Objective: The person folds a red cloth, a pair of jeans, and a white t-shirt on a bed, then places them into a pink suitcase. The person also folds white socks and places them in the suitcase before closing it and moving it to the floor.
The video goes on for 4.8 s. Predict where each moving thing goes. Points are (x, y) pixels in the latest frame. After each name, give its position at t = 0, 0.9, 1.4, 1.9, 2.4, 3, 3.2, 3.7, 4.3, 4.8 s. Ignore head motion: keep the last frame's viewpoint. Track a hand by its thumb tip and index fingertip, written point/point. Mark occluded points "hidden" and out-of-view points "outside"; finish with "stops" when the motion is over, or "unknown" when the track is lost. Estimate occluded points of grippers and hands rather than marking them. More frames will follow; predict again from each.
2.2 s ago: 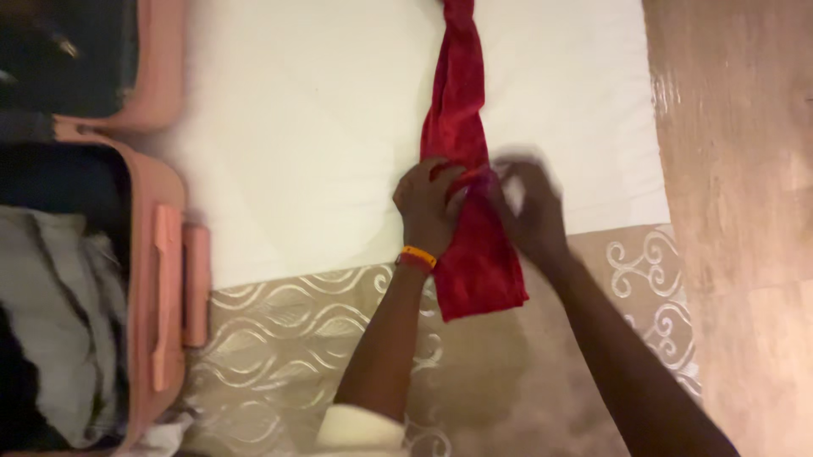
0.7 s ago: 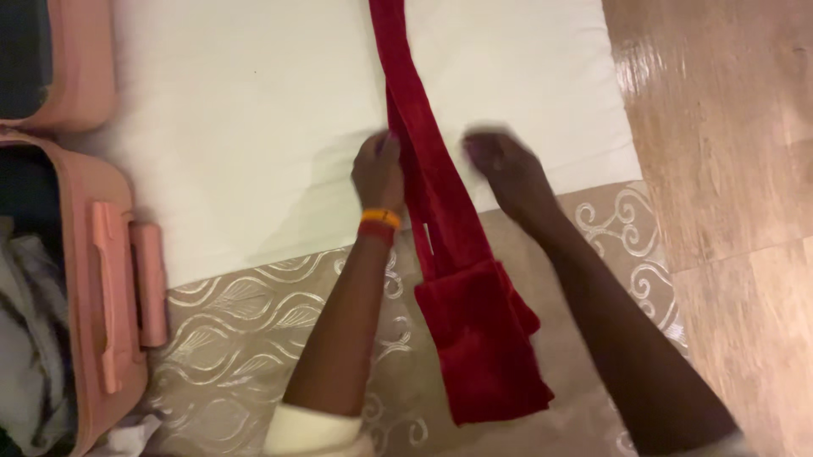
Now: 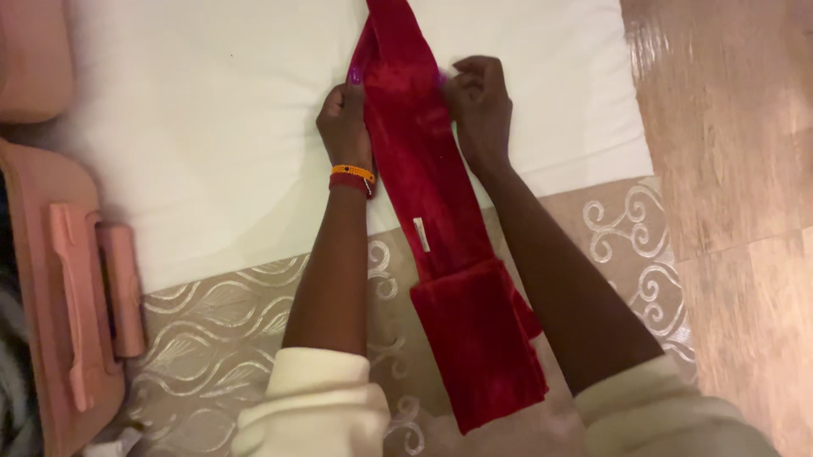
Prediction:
red velvet cloth: (445, 222) (451, 263) (411, 156) (406, 141) (430, 153) (430, 232) (448, 292) (446, 281) (475, 234) (486, 176)
left hand: (355, 83)/(367, 86) (450, 374)/(463, 343) (409, 208)/(371, 162) (404, 110)/(380, 70) (398, 192)/(404, 138) (424, 320)/(432, 282) (447, 448)/(454, 395) (408, 234)/(394, 218) (424, 65)/(410, 6) outside
right hand: (447, 80)/(462, 67) (498, 361)/(485, 337) (432, 182)/(439, 130) (404, 103)/(410, 50) (492, 202)/(454, 166) (485, 304)/(473, 276) (505, 424)/(482, 389) (449, 197)/(472, 148) (414, 40)/outside outside

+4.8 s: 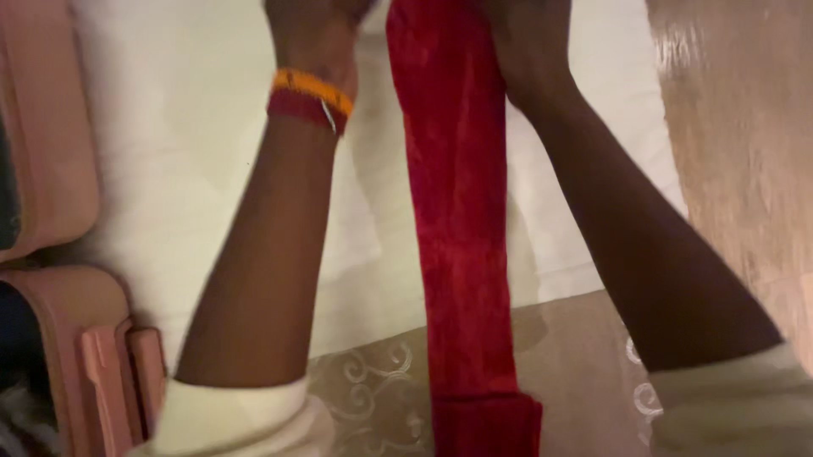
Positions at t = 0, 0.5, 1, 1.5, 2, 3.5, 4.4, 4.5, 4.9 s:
red velvet cloth: (464, 241) (450, 215) (444, 258) (438, 337) (412, 359) (410, 191) (418, 232) (408, 230) (419, 421)
left hand: outside (393, 43)/(378, 45) (394, 124)/(350, 80) (412, 354)/(351, 280) outside (417, 267)/(406, 219) (425, 385)/(420, 334) (422, 360)/(420, 323) outside
right hand: outside/(478, 3) outside/(450, 3) (385, 89)/(405, 18) (435, 349)/(429, 296) outside (414, 234)/(406, 184) (467, 401)/(458, 344) (466, 383)/(444, 336) outside

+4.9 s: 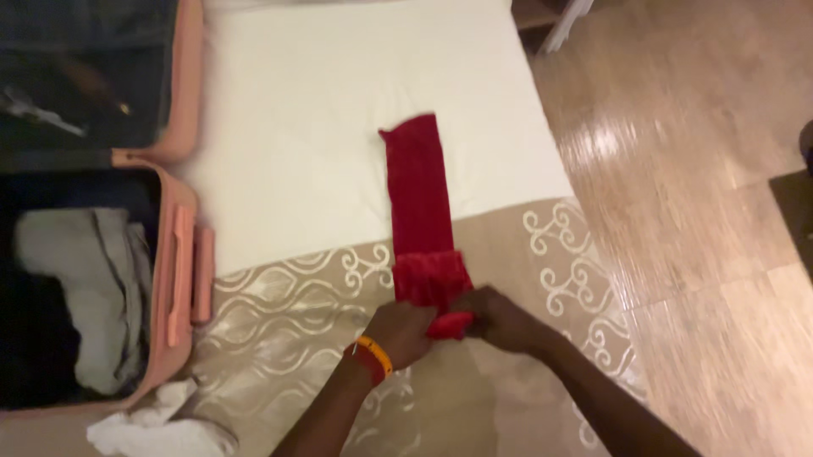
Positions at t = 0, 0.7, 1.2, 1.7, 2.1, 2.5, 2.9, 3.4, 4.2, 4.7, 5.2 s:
red velvet cloth: (424, 241) (422, 169) (431, 181) (395, 361) (194, 416) outside (52, 393) (57, 220) (116, 205) (93, 217) (93, 217)
left hand: (425, 322)/(428, 308) (393, 151)/(364, 152) (425, 196)/(407, 196) (372, 372)/(366, 333) outside/(142, 419) outside (15, 397)/(7, 370) (22, 215)/outside (104, 211)/(78, 168) outside outside
right hand: (457, 317)/(448, 304) (432, 144)/(447, 117) (436, 182)/(463, 150) (423, 299)/(404, 291) (323, 319)/(265, 329) outside/(61, 426) (98, 380)/(127, 339) (128, 210)/(145, 174) (149, 211)/(158, 175) (34, 308)/(37, 283) outside

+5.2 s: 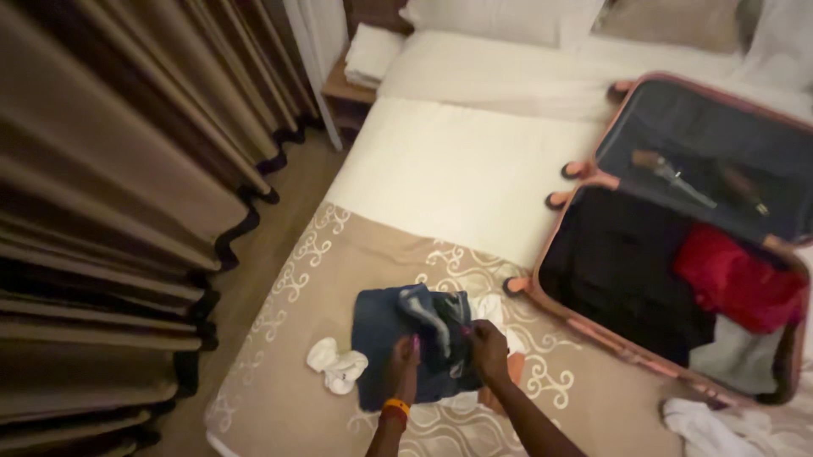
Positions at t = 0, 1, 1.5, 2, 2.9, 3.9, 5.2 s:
blue jeans: (413, 345) outside outside outside outside outside outside
left hand: (416, 343)/(409, 339) outside outside outside outside outside outside

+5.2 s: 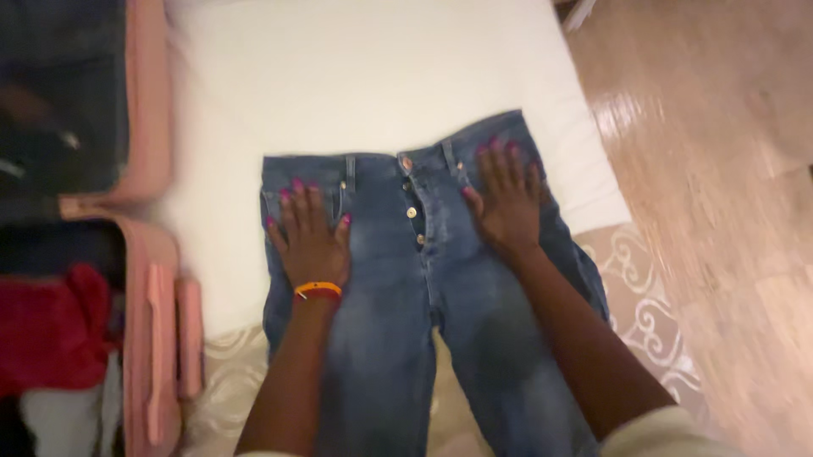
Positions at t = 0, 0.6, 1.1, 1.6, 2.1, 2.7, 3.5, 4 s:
blue jeans: (429, 298) (429, 298) (411, 297) (415, 316) (367, 321) (372, 330) (358, 311) (363, 230)
left hand: (353, 206)/(317, 168) (376, 346)/(342, 314) (543, 307)/(515, 291) (482, 414)/(471, 388) (302, 454)/(308, 434) outside/(265, 432) (253, 408)/(281, 387) (327, 252)/(291, 216)
right hand: (462, 178)/(480, 134) (487, 313)/(503, 274) (541, 332)/(551, 318) (503, 230)/(506, 226) (308, 299)/(333, 253) (424, 452)/(381, 422) (431, 369)/(417, 363) (374, 231)/(407, 195)

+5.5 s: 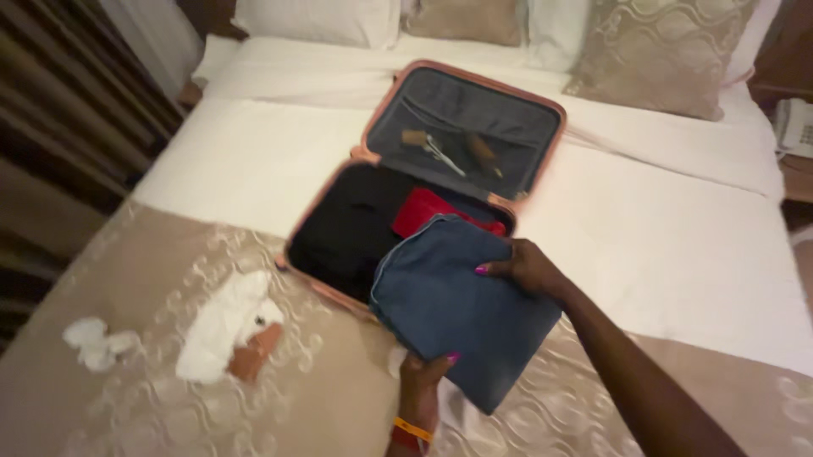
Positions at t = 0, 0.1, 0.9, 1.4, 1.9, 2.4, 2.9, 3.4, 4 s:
blue jeans: (464, 305) (433, 257) (434, 204) (421, 204) (373, 290) stops
white t-shirt with brown print: (231, 328) (231, 328) (231, 328) (282, 291) (354, 257) (230, 288) (186, 395) (229, 363) outside
left hand: (450, 335)/(442, 315) (432, 303)/(422, 293) (389, 208)/(386, 188) (262, 273)/(247, 268) (303, 263)/(309, 240) (88, 296)/(123, 260) (33, 376)/outside (48, 310)/(75, 290) (119, 312)/(91, 118)
right hand: (481, 261)/(490, 242) (453, 229)/(470, 210) (415, 202)/(434, 172) (399, 230)/(415, 194) (355, 321)/(373, 282) (207, 330)/(243, 283) (23, 324)/(89, 314) (222, 216)/(252, 206) outside

